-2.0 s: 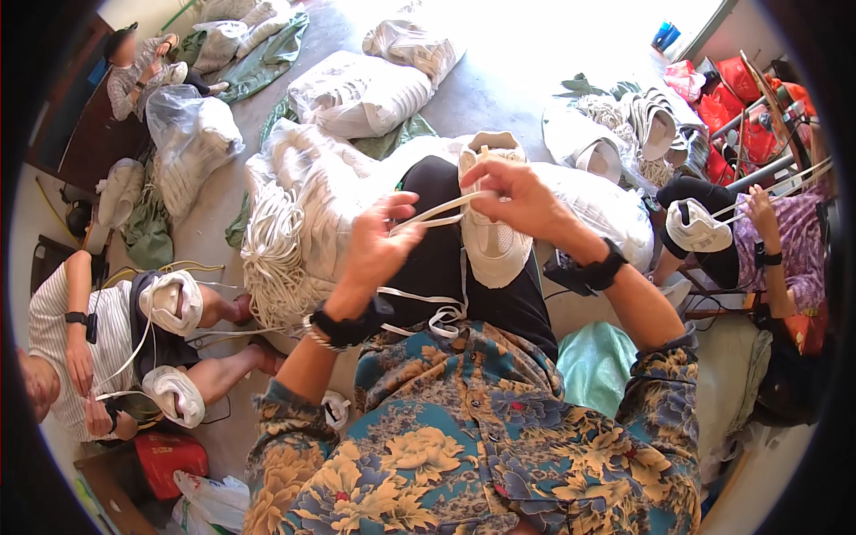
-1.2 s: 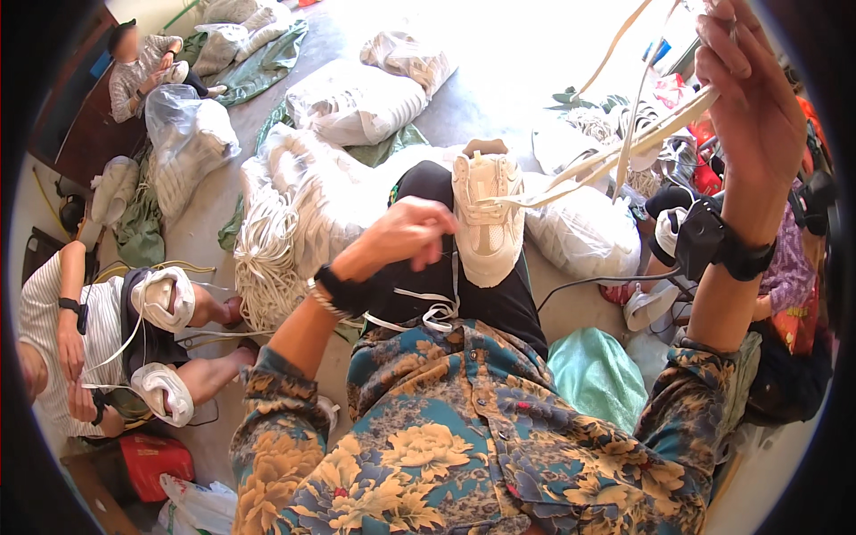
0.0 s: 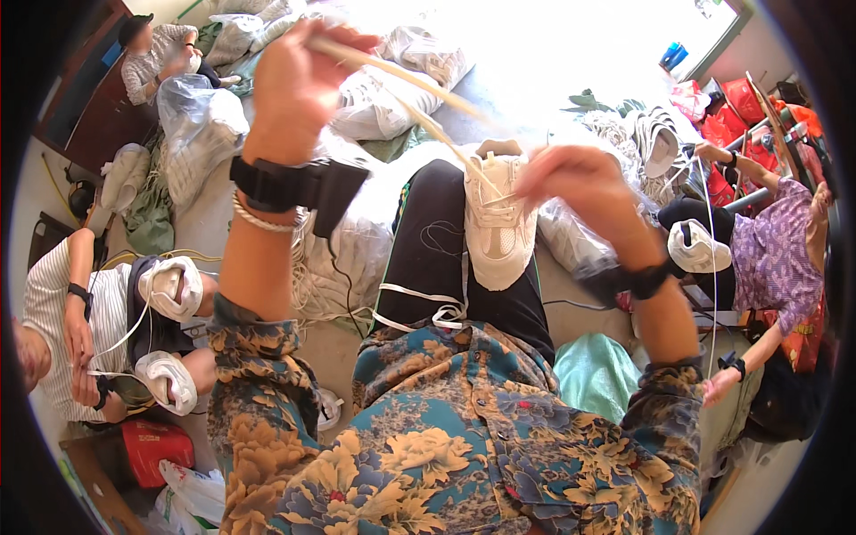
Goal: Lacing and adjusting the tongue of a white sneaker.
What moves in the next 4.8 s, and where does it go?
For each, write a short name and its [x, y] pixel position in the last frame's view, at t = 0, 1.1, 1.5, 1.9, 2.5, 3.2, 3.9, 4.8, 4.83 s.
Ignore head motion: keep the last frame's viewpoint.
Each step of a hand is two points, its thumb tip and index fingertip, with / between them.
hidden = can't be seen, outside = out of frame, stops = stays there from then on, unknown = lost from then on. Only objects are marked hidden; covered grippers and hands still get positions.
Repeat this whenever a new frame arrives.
white shoelace: [461, 158] [494, 206] [514, 214] [501, 212] [502, 215] [494, 211] [470, 220] [483, 209] [481, 208]
left hand: [306, 22]/[325, 24] [285, 238]/[284, 242] [462, 204]/[468, 205] [466, 202]/[465, 208] [473, 203]/[469, 203] [466, 199]/[481, 189] [462, 207]/[466, 197] [549, 254]/[541, 254] [536, 238]/[531, 242]
right hand: [546, 183]/[528, 183] [814, 322]/[814, 309] [777, 368]/[777, 362] [618, 245]/[616, 234] [528, 207]/[524, 206] [526, 176]/[524, 173] [480, 201]/[482, 196] [523, 202]/[524, 198] [528, 203]/[526, 198]

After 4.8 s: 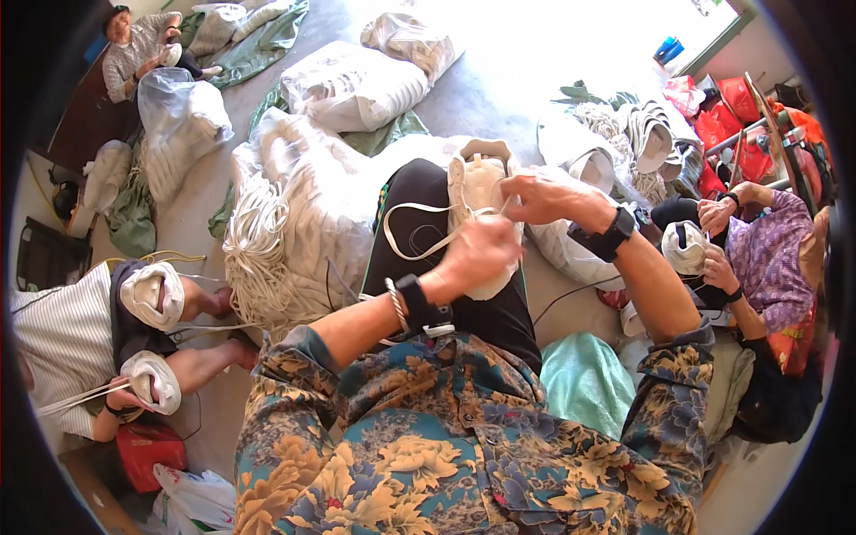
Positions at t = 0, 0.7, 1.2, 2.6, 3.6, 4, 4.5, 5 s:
white shoelace: [465, 210] [503, 224] [453, 208] [431, 216] [498, 191] [482, 205] [491, 206] [485, 201]
left hand: [524, 246]/[518, 250] [505, 205]/[512, 208] [336, 202]/[338, 209] [200, 270]/[203, 267] [446, 201]/[446, 198] [447, 206]/[446, 197] [476, 214]/[477, 207] [465, 204]/[468, 202]
right hand: [515, 204]/[513, 199] [525, 211]/[513, 204] [503, 197]/[504, 198] [510, 198]/[499, 196] [579, 163]/[581, 170] [524, 217]/[519, 219] [512, 205]/[511, 210] [518, 208]/[512, 211]

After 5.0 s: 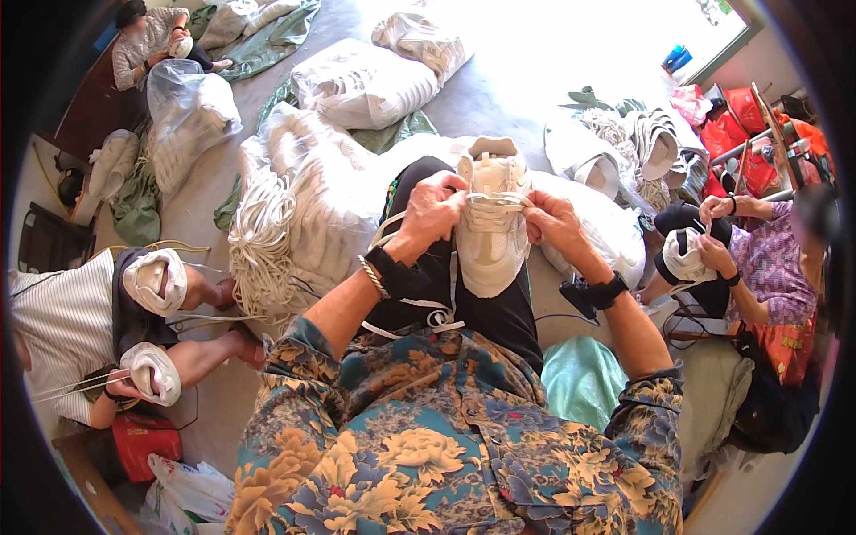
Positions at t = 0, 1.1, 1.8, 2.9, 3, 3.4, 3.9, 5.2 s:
white shoelace: [492, 201] [502, 203] [495, 210] [460, 205] [459, 206] [499, 214] [470, 203] [461, 203]
left hand: [473, 203]/[475, 201] [459, 189]/[464, 199] [459, 190]/[455, 191] [456, 191]/[470, 180] [456, 191]/[470, 179] [493, 187]/[499, 173] [552, 268]/[544, 265] [419, 195]/[420, 202]
right hand: [524, 209]/[519, 212] [762, 262]/[761, 252] [594, 226]/[587, 223] [473, 197]/[470, 189] [473, 196]/[470, 188] [520, 181]/[518, 177] [518, 192]/[512, 177] [497, 182]/[494, 172]

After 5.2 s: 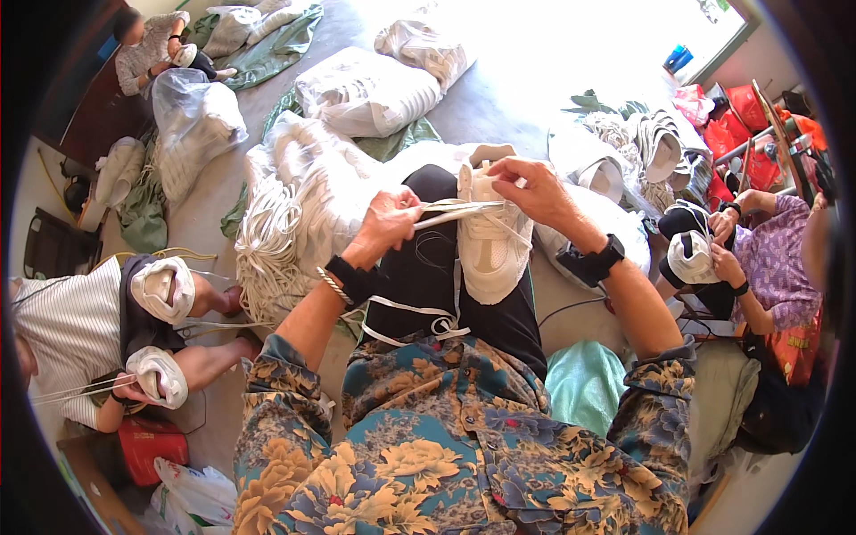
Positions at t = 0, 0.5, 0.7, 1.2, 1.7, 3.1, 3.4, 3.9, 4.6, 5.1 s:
white shoelace: [461, 210] [485, 213] [492, 216] [493, 220] [492, 218] [448, 211] [463, 259] [464, 211] [491, 212] [494, 215]
left hand: [420, 203]/[420, 210] [474, 192]/[474, 194] [483, 191]/[477, 191] [477, 202]/[469, 201] [479, 205]/[471, 201] [403, 220]/[406, 225] [439, 283]/[452, 260] [458, 244]/[470, 229] [467, 196]/[469, 190] [477, 199]/[480, 189]
right hand: [497, 188]/[493, 179] [498, 190]/[496, 186] [503, 190]/[500, 185] [502, 198]/[498, 187] [496, 198]/[496, 194] [482, 198]/[478, 192] [453, 213]/[447, 201] [505, 163]/[504, 156] [501, 190]/[497, 181] [502, 193]/[499, 185]

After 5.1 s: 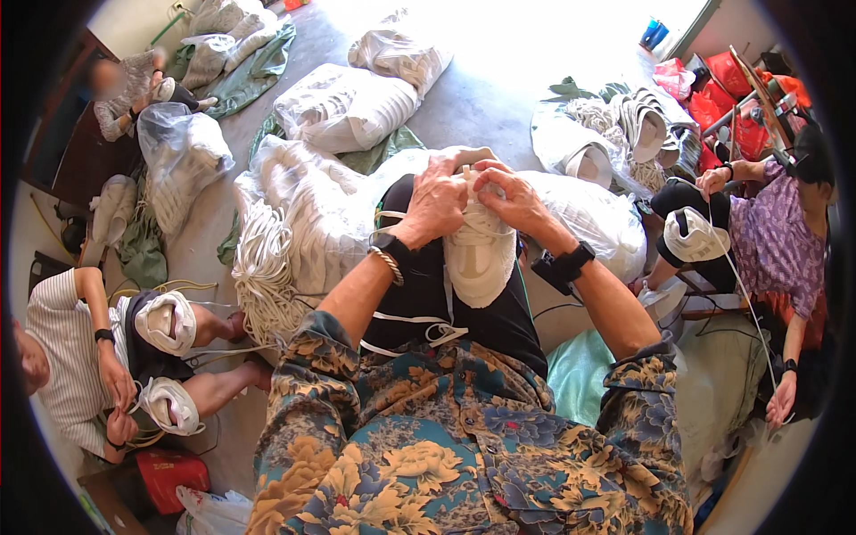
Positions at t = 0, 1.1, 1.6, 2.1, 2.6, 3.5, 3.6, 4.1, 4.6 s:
white shoelace: [477, 217] [473, 212] [470, 212] [489, 200] [474, 202] [480, 209] [481, 205] [476, 207] [473, 209]
left hand: [459, 203]/[461, 193] [452, 197]/[458, 191] [441, 218]/[439, 214] [354, 215]/[350, 216] [409, 203]/[411, 195] [470, 212]/[469, 208] [467, 212]/[466, 210] [450, 214]/[452, 211] [452, 215]/[455, 202]
right hand: [483, 194]/[478, 186] [494, 200]/[495, 196] [513, 180]/[505, 183] [738, 184]/[739, 181] [681, 180]/[672, 177] [491, 194]/[491, 198] [499, 192]/[500, 195] [505, 204]/[502, 204] [490, 200]/[486, 194]

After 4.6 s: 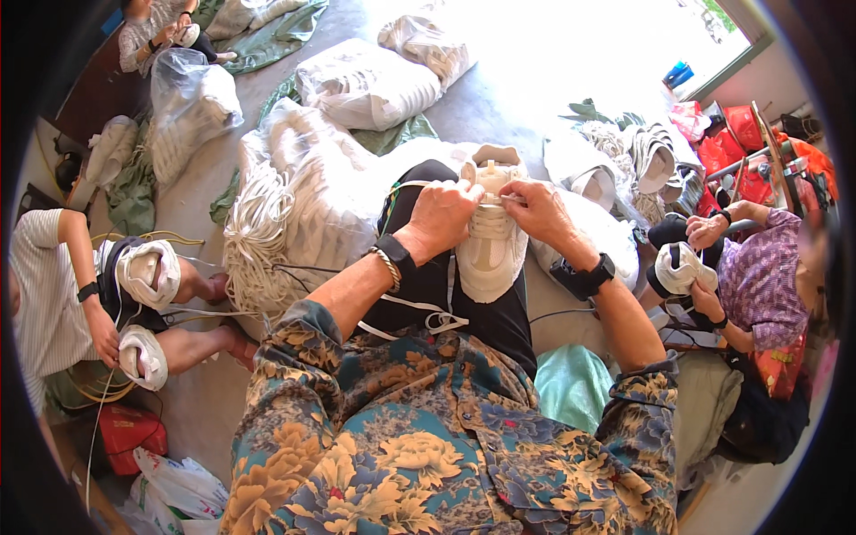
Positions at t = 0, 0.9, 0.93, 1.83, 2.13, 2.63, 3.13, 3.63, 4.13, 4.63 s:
white shoelace: [491, 205] [481, 194] [483, 194] [490, 207] [490, 206] [492, 208] [490, 209] [490, 196] [492, 196] [475, 194]
left hand: [470, 206]/[475, 194] [446, 188]/[460, 198] [441, 184]/[456, 193] [480, 182]/[476, 173] [476, 189]/[473, 187] [477, 191]/[472, 188] [481, 192]/[472, 187] [413, 184]/[408, 188] [409, 197]/[410, 200] [364, 173]/[374, 175]
right hand: [510, 198]/[505, 192] [519, 185]/[520, 182] [518, 185]/[517, 181] [509, 195]/[508, 192] [504, 193]/[511, 193] [505, 188]/[512, 184] [507, 190]/[512, 189] [700, 180]/[690, 174] [621, 242]/[618, 246] [519, 197]/[519, 197]

